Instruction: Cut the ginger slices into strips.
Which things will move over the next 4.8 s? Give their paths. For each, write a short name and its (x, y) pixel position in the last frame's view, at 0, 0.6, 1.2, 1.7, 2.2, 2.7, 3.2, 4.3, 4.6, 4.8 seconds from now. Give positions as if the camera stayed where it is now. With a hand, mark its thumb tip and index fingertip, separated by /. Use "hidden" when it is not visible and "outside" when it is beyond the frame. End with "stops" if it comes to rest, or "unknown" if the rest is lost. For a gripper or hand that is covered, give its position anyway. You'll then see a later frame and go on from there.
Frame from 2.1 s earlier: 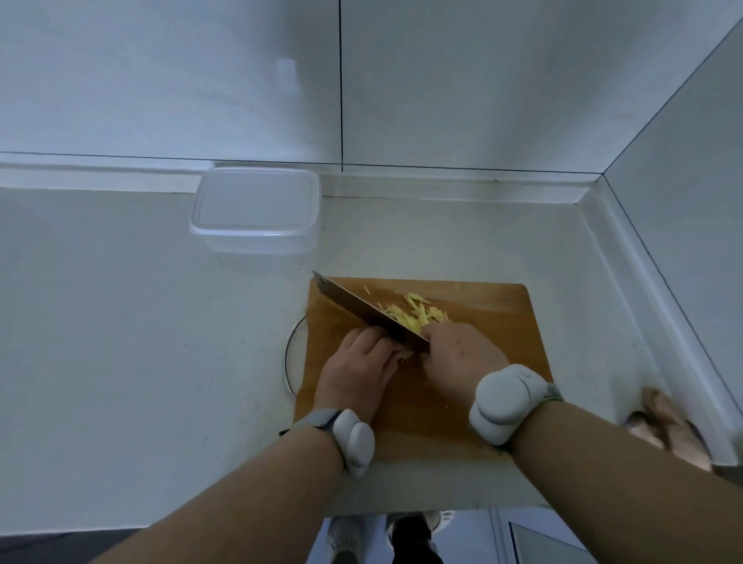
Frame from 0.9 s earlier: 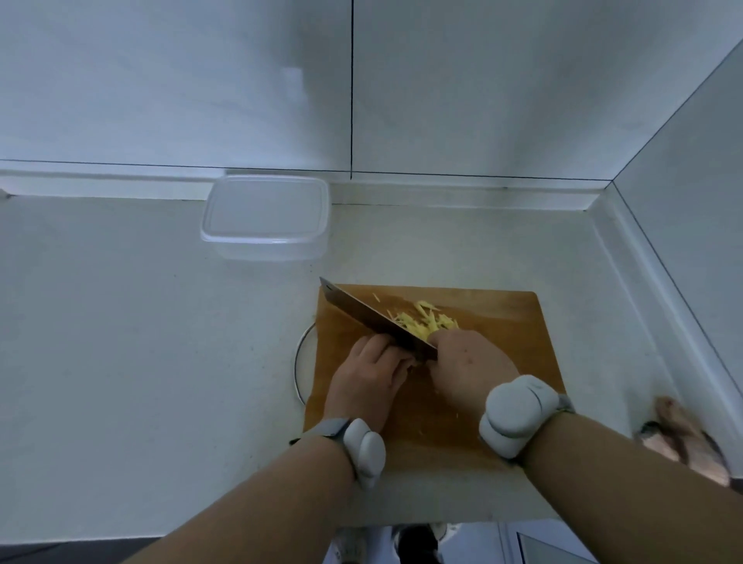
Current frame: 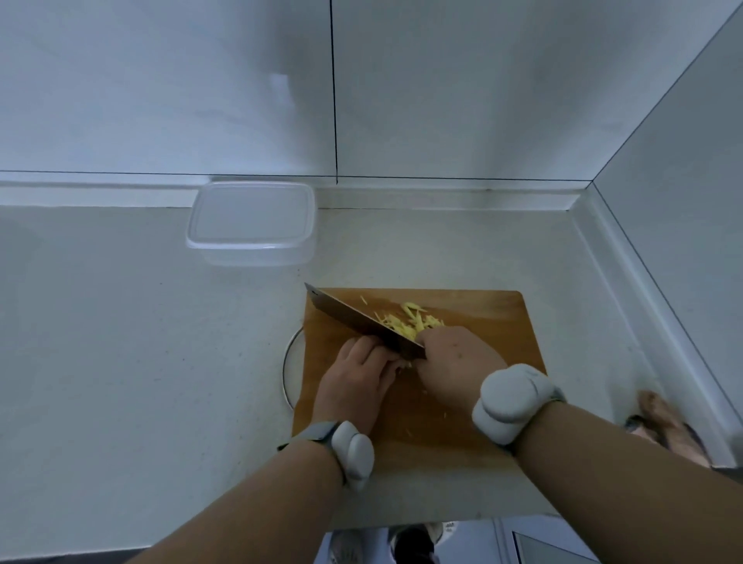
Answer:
yellow ginger slices: (404, 364) (402, 364) (401, 365) (393, 366) (397, 365) (396, 364) (394, 368) (393, 371) stops

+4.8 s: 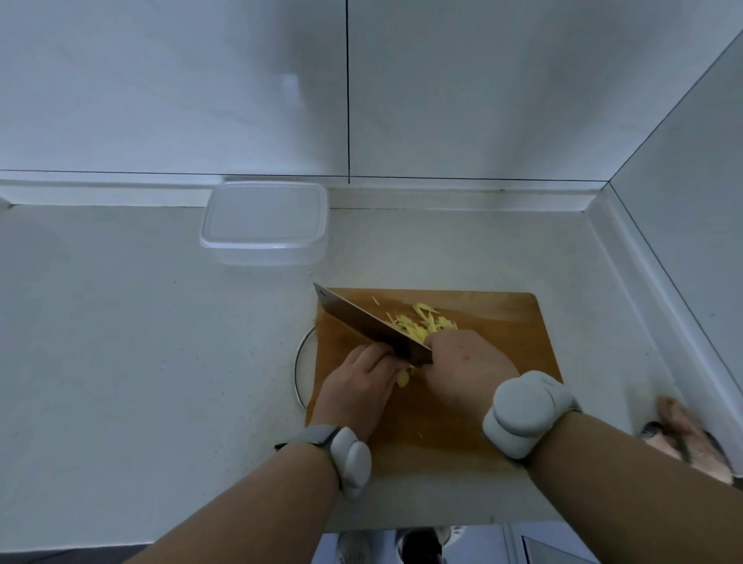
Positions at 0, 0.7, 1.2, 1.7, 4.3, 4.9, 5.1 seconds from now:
yellow ginger slices: (404, 374) (405, 374) (404, 376) (403, 377) (399, 359) (401, 364) (402, 365)
right hand: (432, 361)/(428, 370) (432, 359)/(431, 372) (436, 367)/(432, 377) (434, 370)/(427, 376) (424, 356)/(423, 364) (437, 374)/(432, 386) (441, 377)/(435, 388)

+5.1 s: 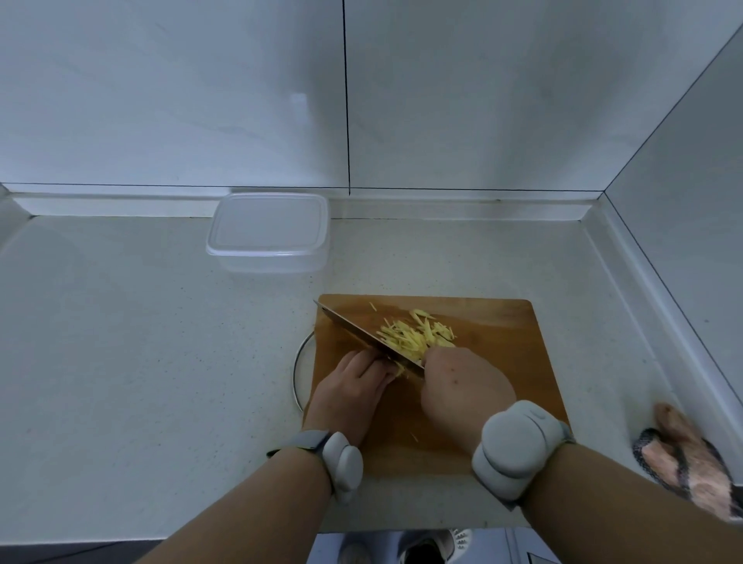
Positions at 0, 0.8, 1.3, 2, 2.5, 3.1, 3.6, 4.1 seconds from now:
steel kitchen cleaver: (373, 341) (368, 335) (366, 335) (368, 337) (362, 334) stops
right hand: (436, 380)/(430, 392) (428, 371)/(424, 382) (424, 372)/(416, 379) (424, 373)/(419, 384) (413, 370)/(410, 380) stops

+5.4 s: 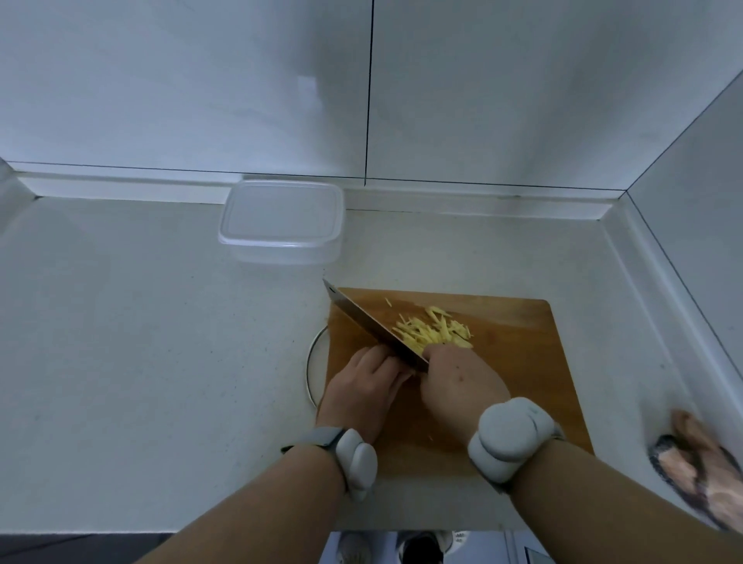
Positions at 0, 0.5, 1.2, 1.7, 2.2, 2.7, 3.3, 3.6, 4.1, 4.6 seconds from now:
left hand: (406, 368)/(403, 363) (406, 368)/(403, 362) (406, 367)/(402, 362) (409, 371)/(403, 363) (393, 375)/(391, 369) (402, 379)/(404, 370) (403, 377)/(397, 365) (404, 372)/(399, 363) stops

